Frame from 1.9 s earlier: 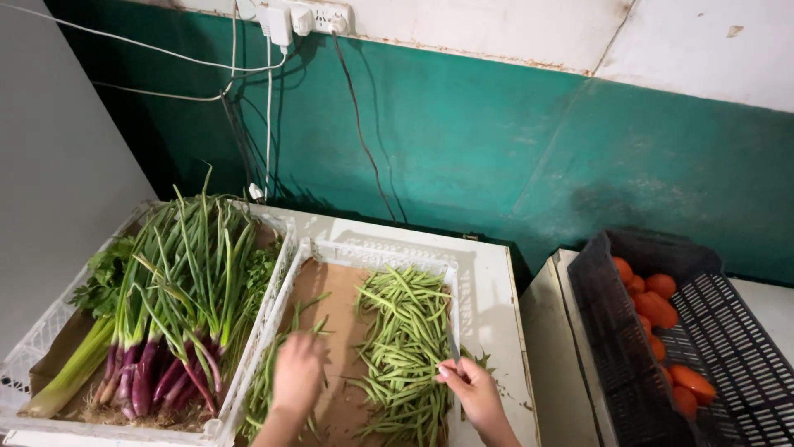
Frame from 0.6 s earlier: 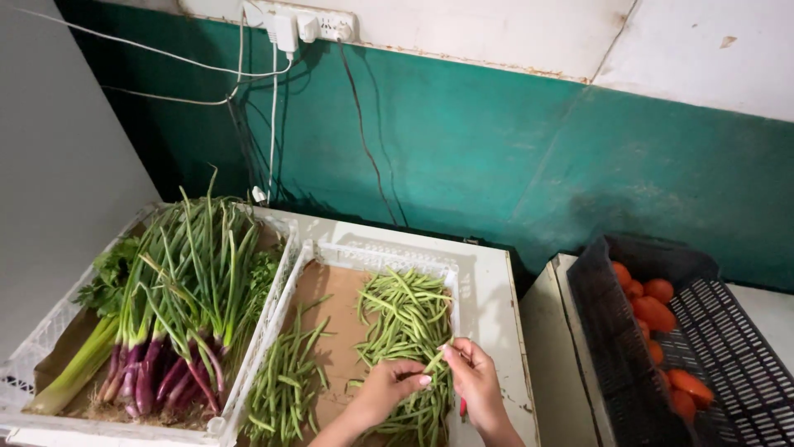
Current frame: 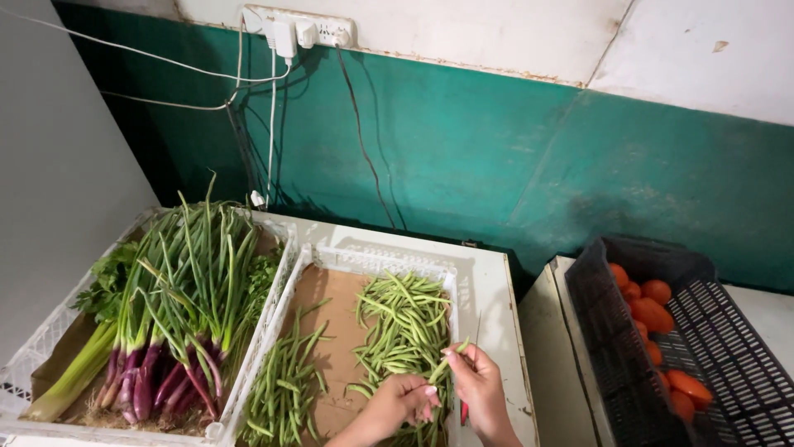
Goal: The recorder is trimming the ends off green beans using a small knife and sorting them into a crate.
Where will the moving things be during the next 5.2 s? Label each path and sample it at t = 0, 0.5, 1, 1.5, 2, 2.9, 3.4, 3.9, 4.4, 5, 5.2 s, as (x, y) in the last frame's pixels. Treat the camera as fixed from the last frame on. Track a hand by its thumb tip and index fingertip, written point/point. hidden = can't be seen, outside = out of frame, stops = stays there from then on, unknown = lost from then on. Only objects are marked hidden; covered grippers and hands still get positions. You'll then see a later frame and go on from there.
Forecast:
small red-handled knife: (470, 372) (502, 342) (484, 357) (463, 348) (445, 344) (443, 364) (486, 362) (456, 353) (448, 378) (445, 355) (461, 363)
green bean: (445, 364) (443, 360) (440, 357) (437, 353) (424, 358) (372, 337) (393, 330) (404, 346) (397, 356) hidden hidden
left hand: (430, 389)/(433, 403) (413, 387)/(410, 383) (421, 379)/(429, 362) (434, 355)/(430, 347) (418, 365)/(420, 351) (386, 356)/(391, 338) (400, 340)/(405, 331) (387, 332)/(396, 329) (387, 345)/(393, 345) (266, 382)/(266, 370) (283, 383)/(284, 361)
right hand: (451, 356)/(446, 353) (486, 346)/(494, 349) (471, 363)/(476, 360) (442, 353)/(441, 346) (433, 361)/(448, 365) (444, 364)/(445, 389) (486, 356)/(486, 374) (437, 365)/(442, 354) (427, 373)/(434, 374) (433, 374)/(432, 366) (445, 367)/(442, 361)

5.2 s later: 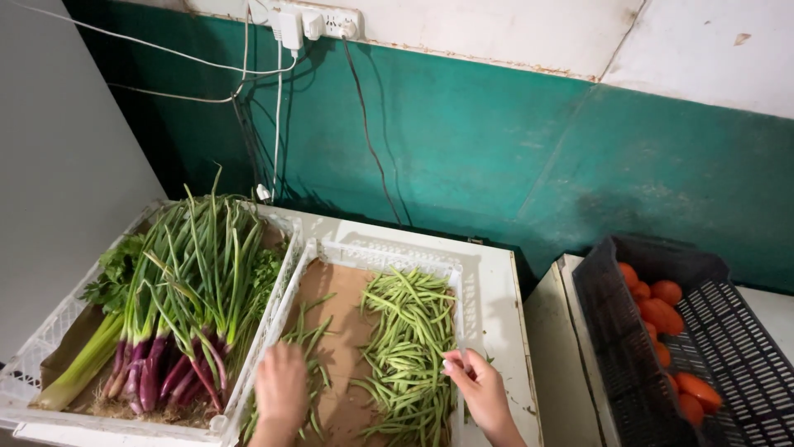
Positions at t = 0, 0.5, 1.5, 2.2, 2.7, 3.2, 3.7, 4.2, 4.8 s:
small red-handled knife: (465, 360) (481, 358) (462, 381) (469, 358) (461, 357) (461, 350) (454, 377) (484, 357) (510, 351)
green bean: hidden hidden (436, 363) (436, 365) (428, 361) (429, 361) (423, 362) (382, 339) (386, 345)
left hand: (287, 377)/(288, 355) (445, 385)/(421, 371) (435, 389)/(423, 385) (434, 383)/(425, 373) (409, 365)/(415, 353) (418, 369)/(417, 350) (405, 361)/(412, 347) (380, 332)/(388, 337) (386, 341)/(388, 345)
right hand: (449, 364)/(446, 358) (466, 366)/(464, 363) (440, 359)/(434, 356) (461, 353)/(455, 359) (461, 355)/(461, 382) (460, 353)/(454, 372) (448, 370)/(456, 403) (479, 350)/(476, 364) (496, 351)/(499, 357)

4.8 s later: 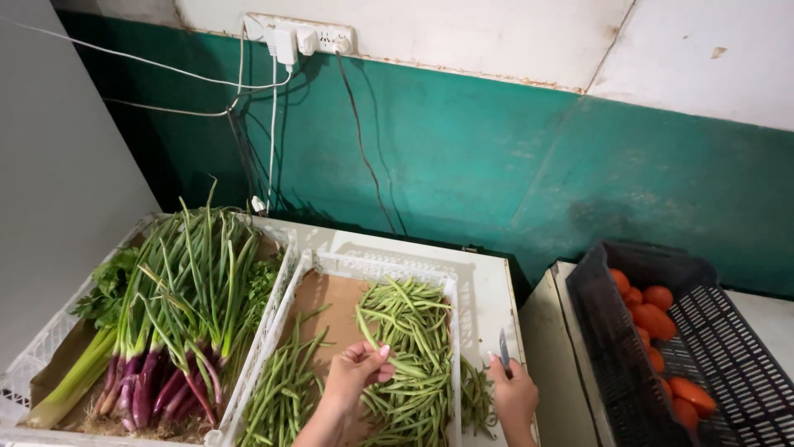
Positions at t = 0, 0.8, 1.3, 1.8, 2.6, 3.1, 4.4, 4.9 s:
small red-handled knife: (506, 359) (496, 364) (481, 365) (474, 366) (453, 361) (421, 353) (493, 385) (491, 368)
green bean: hidden hidden hidden hidden (409, 349) (385, 355) hidden hidden
left hand: (383, 349)/(385, 354) (267, 395)/(268, 381) (420, 435)/(415, 414) (417, 400)/(416, 397) (398, 342)/(400, 346) (382, 351)/(386, 358) (270, 377)/(266, 369) (377, 406)/(384, 399)
right hand: (492, 359)/(495, 365) (480, 369)/(486, 366) (466, 375)/(471, 369) (459, 372)/(463, 367) (425, 381)/(437, 361) (417, 364)/(419, 371) (487, 391)/(497, 392) (487, 375)/(491, 371)

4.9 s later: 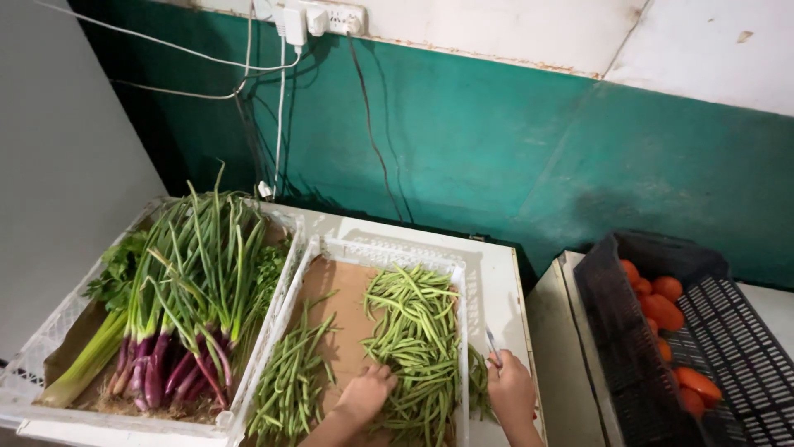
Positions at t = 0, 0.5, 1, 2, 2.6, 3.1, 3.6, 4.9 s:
small red-handled knife: (496, 354) (458, 346) (448, 345) (444, 354) (437, 355) (464, 345) (488, 365) (447, 370)
green bean: hidden (415, 360) (418, 360) (402, 347) (403, 352) (329, 315) hidden hidden
left hand: (382, 389)/(388, 382) (389, 364)/(392, 356) (413, 378)/(405, 366) (391, 343)/(402, 343) (397, 348)/(409, 351) (333, 339)/(327, 333) (272, 370)/(275, 357) (415, 338)/(415, 344)
right hand: (492, 361)/(496, 357) (449, 367)/(455, 352) (443, 355)/(443, 362) (441, 364)/(444, 376) (435, 366)/(442, 375) (461, 354)/(457, 368) (485, 371)/(495, 383) (428, 376)/(443, 362)

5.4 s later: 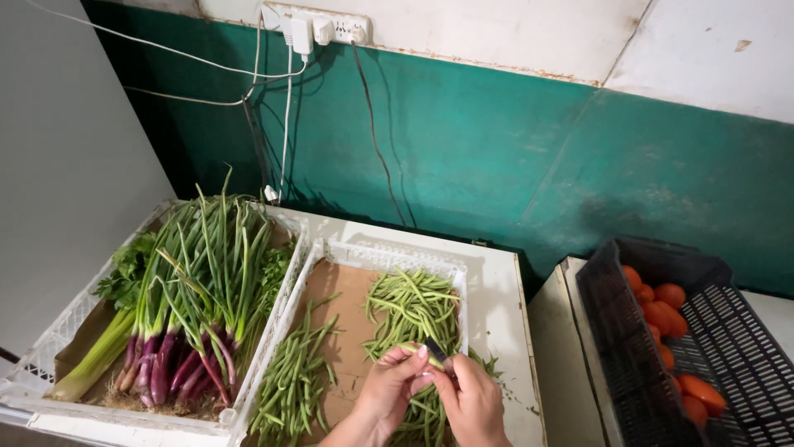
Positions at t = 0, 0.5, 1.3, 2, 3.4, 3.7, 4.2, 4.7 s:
small red-handled knife: (440, 355) (444, 356) (440, 355) (498, 366) (498, 376) (496, 367) (470, 361) (480, 363)
green bean: (422, 354) (417, 355) (411, 357) (401, 350) hidden hidden hidden hidden
left hand: (419, 349)/(422, 355) (421, 356)/(421, 357) (420, 361)/(422, 353) (401, 346)/(417, 351) (390, 406)/(397, 396) (397, 394)/(398, 392) (430, 402)/(432, 408) (435, 407)/(435, 417)
right hand: (435, 371)/(449, 371) (434, 369)/(449, 373) (440, 369)/(445, 372) (496, 363)/(496, 379) (484, 374)/(488, 377) (478, 376)/(480, 365) (448, 365)/(441, 361) (458, 361)/(451, 358)

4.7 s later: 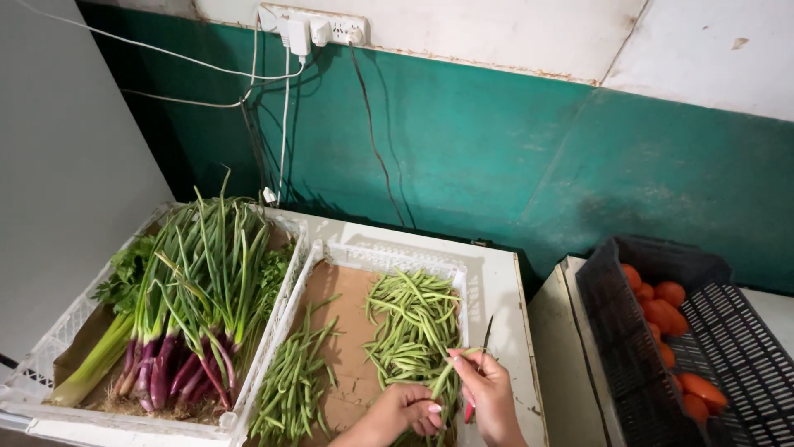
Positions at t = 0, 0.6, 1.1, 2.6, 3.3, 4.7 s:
small red-handled knife: (480, 363) (466, 372) (456, 365) (496, 360) (485, 359) (466, 366)
left hand: (436, 407)/(435, 417) (438, 394)/(432, 378) (405, 391)/(417, 367) (278, 376)/(281, 360) (390, 438)/(389, 411) (432, 406)/(440, 404)
right hand: (458, 361)/(451, 358) (450, 370)/(445, 366) (454, 367)/(456, 391) (486, 365)/(495, 372) (474, 365)/(484, 369) (450, 368)/(443, 367)

